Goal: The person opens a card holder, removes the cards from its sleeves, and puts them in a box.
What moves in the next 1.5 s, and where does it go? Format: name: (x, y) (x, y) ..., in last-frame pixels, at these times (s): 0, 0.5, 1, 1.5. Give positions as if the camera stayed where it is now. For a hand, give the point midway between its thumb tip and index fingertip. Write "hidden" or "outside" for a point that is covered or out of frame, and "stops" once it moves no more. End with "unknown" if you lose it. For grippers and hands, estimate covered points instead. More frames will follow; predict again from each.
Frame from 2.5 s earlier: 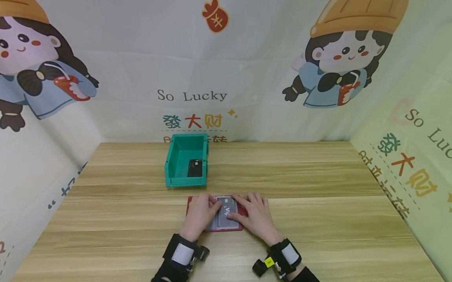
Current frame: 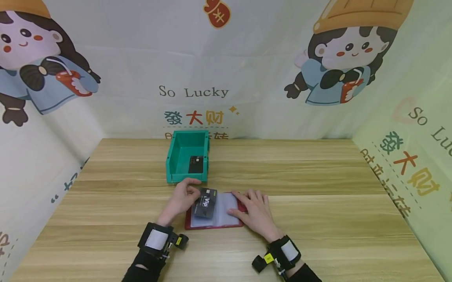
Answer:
black VIP card: (206, 203) (195, 190) (189, 167) (194, 161)
left hand: (197, 185) (190, 178) (184, 159) (186, 155)

